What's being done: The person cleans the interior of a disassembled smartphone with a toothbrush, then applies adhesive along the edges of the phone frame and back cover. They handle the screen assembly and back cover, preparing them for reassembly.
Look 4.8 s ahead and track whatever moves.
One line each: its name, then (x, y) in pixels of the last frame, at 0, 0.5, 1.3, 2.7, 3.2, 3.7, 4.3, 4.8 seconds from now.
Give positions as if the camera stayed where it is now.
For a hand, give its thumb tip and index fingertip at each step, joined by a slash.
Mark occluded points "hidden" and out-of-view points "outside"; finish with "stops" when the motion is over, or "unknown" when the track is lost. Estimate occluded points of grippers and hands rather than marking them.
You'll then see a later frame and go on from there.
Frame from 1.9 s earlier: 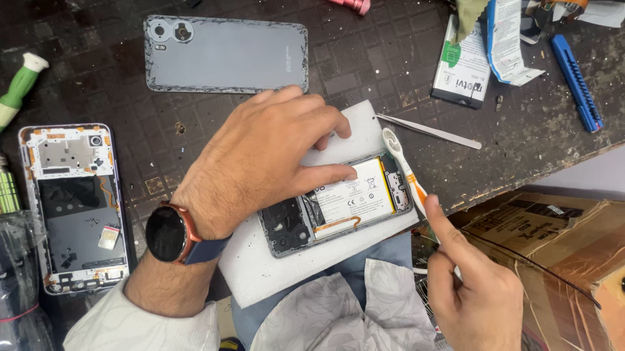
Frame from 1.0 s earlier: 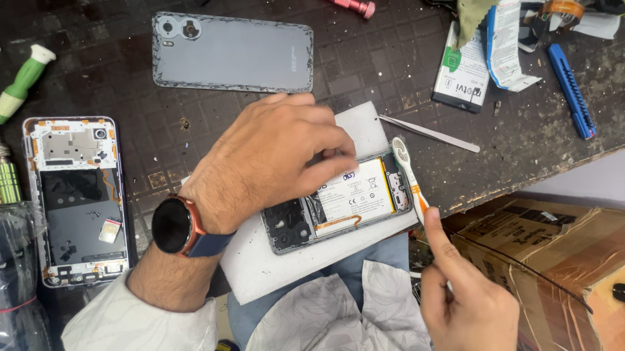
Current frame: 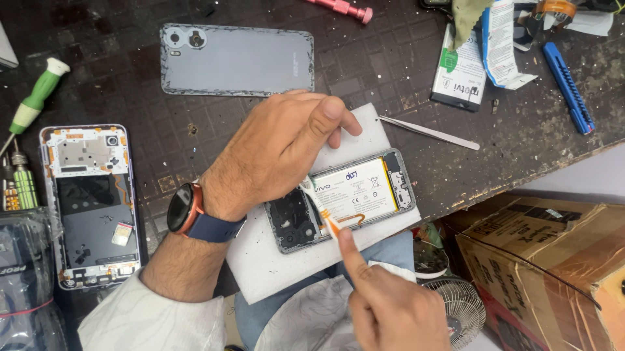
orange and white toothbrush: (329, 220) (421, 185) (430, 171) (427, 171) (429, 172) (423, 170) (393, 202) (401, 191)
left hand: (333, 104)/(349, 137) (349, 152)/(343, 147) (338, 167)/(336, 162) (338, 169)/(335, 163) (343, 167)/(330, 165) (348, 157)/(333, 155) (274, 85)/(263, 94) (286, 93)/(273, 98)
right hand: (365, 287)/(345, 234) (447, 249)/(443, 203) (448, 223)/(444, 189) (449, 223)/(444, 189) (445, 224)/(445, 192) (443, 222)/(442, 192) (413, 266)/(411, 215) (428, 250)/(429, 206)

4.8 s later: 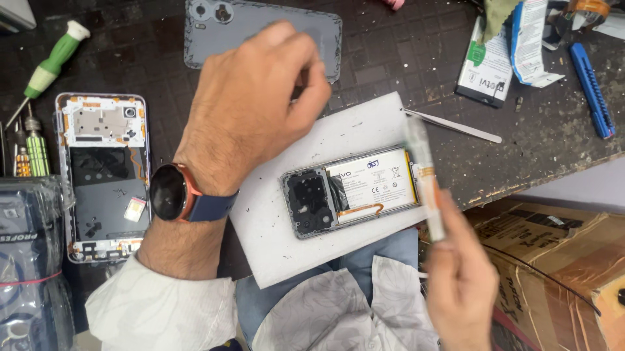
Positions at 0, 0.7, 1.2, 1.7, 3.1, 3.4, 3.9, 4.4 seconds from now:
orange and white toothbrush: (429, 181) (441, 204) (519, 128) (490, 92) (491, 86) stops
opened phone body with battery: (356, 190) (356, 190) (356, 190) (356, 190) (367, 193) (380, 195) (421, 142) (418, 136)
black phone screen panel: hidden hidden hidden hidden hidden hidden (411, 150) (398, 140)
left hand: (319, 70)/(304, 74) (342, 99)/(329, 102) (342, 97)/(329, 101) (339, 83)/(321, 87) (340, 85)/(320, 90) (344, 75)/(322, 81) (377, 103)/(368, 33) (392, 142)/(389, 66)
right hand: (444, 245)/(450, 201) (461, 255)/(454, 227) (513, 198)/(562, 160) (459, 194)/(482, 157) (367, 225)/(372, 149) (374, 230)/(393, 145) (437, 197)/(393, 113) (428, 189)/(374, 154)

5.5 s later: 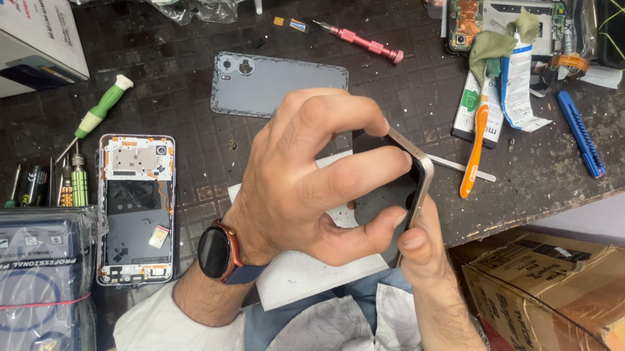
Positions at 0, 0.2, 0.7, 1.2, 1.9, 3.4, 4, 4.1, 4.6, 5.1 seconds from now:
opened phone body with battery: (415, 185) (419, 190) (403, 196) (411, 183) (411, 187) (342, 234) (423, 254) (436, 279) (343, 262) (445, 224)
black phone screen panel: (388, 190) (387, 195) (384, 194) (354, 204) (332, 223) (305, 252) (395, 252) (406, 273) (416, 254) (427, 233)
left hand: (400, 209)/(403, 159) (411, 220)/(399, 153) (404, 227)/(358, 176) (386, 216)/(341, 182) (296, 243)/(274, 238) (302, 190)/(305, 214) (185, 136)/(268, 141) (164, 134)/(257, 135) (123, 108)/(230, 113) (191, 83)/(272, 103)
right hand: (419, 245)/(376, 175) (420, 242)/(375, 174) (414, 251)/(373, 165) (439, 227)/(387, 167) (428, 236)/(383, 166) (337, 277)/(332, 183) (348, 254)/(412, 195) (343, 264)/(421, 213) (338, 274)/(368, 225) (377, 281)/(391, 189)

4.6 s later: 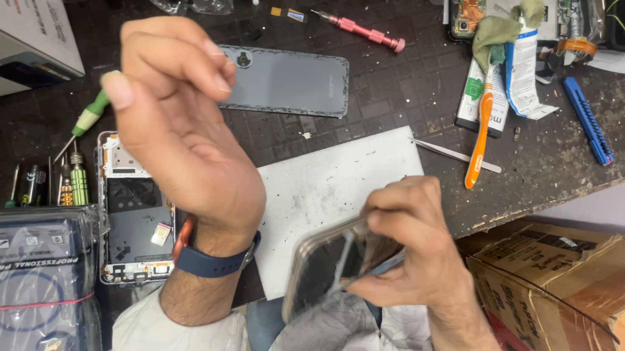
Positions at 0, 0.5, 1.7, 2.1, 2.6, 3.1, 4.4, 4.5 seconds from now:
opened phone body with battery: (347, 258) (453, 218) (356, 228) (352, 226) (357, 230) (345, 230) (357, 214) (356, 215)
black phone screen panel: (421, 249) (433, 227) (353, 229) (348, 226) (355, 228) (344, 227) (355, 211) (355, 213)
left hand: (115, 102)/(228, 107) (186, 75)/(271, 95) (407, 212)/(396, 179) (396, 207)/(389, 167) (392, 195)/(381, 171) (398, 174)/(393, 159) (343, 269)/(292, 206) (342, 268)/(301, 203)
right hand: (342, 270)/(372, 220) (383, 277)/(395, 182) (448, 265)/(448, 223) (422, 256)/(445, 224) (401, 259)/(451, 240) (383, 240)/(433, 236) (396, 232)/(442, 207) (397, 231)/(441, 206)

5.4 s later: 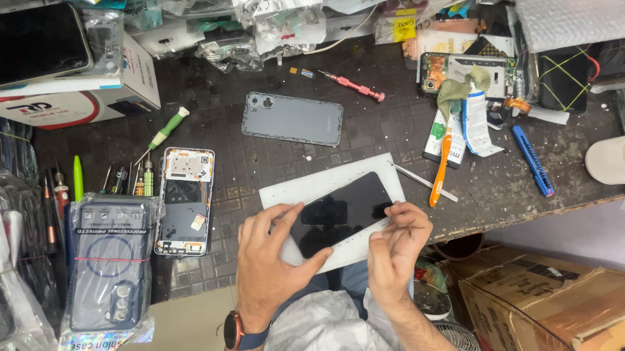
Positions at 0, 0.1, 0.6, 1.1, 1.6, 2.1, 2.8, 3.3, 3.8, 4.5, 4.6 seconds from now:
black phone screen panel: (341, 215) (341, 215) (342, 215) (337, 212) (332, 209) (339, 208) (341, 219) (317, 253) (309, 257) stops
blue and white glue tube: (477, 123) (477, 123) (477, 123) (477, 123) (477, 123) (477, 123) (477, 123) (477, 123) (477, 123) (484, 139) (532, 150)
left hand: (326, 254)/(300, 205) (326, 252)/(300, 204) (325, 251)/(299, 205) (321, 248)/(293, 203) (319, 246)/(291, 199) (323, 245)/(294, 194) (339, 251)/(318, 193) (341, 259)/(304, 206) (338, 264)/(301, 207) stops
right hand: (376, 239)/(399, 218) (376, 240)/(399, 218) (377, 240)/(400, 219) (375, 234)/(398, 215) (372, 218)/(392, 189) (386, 220)/(392, 198) (416, 284)/(417, 236) (472, 176)/(493, 159) (461, 158)/(491, 139) (509, 165)/(513, 166) (557, 179)/(550, 176)

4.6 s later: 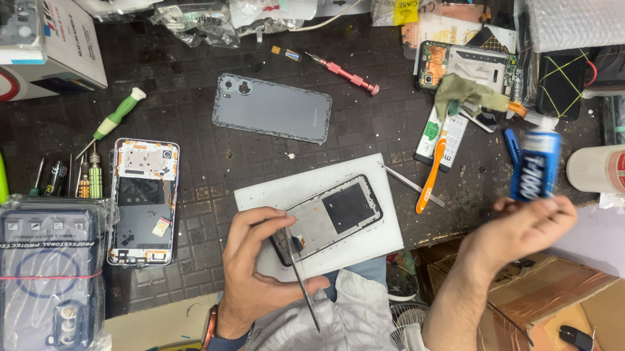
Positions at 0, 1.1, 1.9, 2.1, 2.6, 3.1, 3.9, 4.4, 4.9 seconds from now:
blue and white glue tube: (536, 168) (489, 272) (334, 214) (325, 216) (346, 212) (483, 208) (373, 198) (541, 205) (452, 225)
right hand: (555, 200)/(547, 195) (531, 270)/(509, 265) (347, 217)/(318, 192) (342, 222)/(319, 193) (341, 202)/(337, 182) (522, 204)/(471, 191) (359, 194)/(364, 182) (512, 192)/(493, 193) (466, 219)/(439, 207)

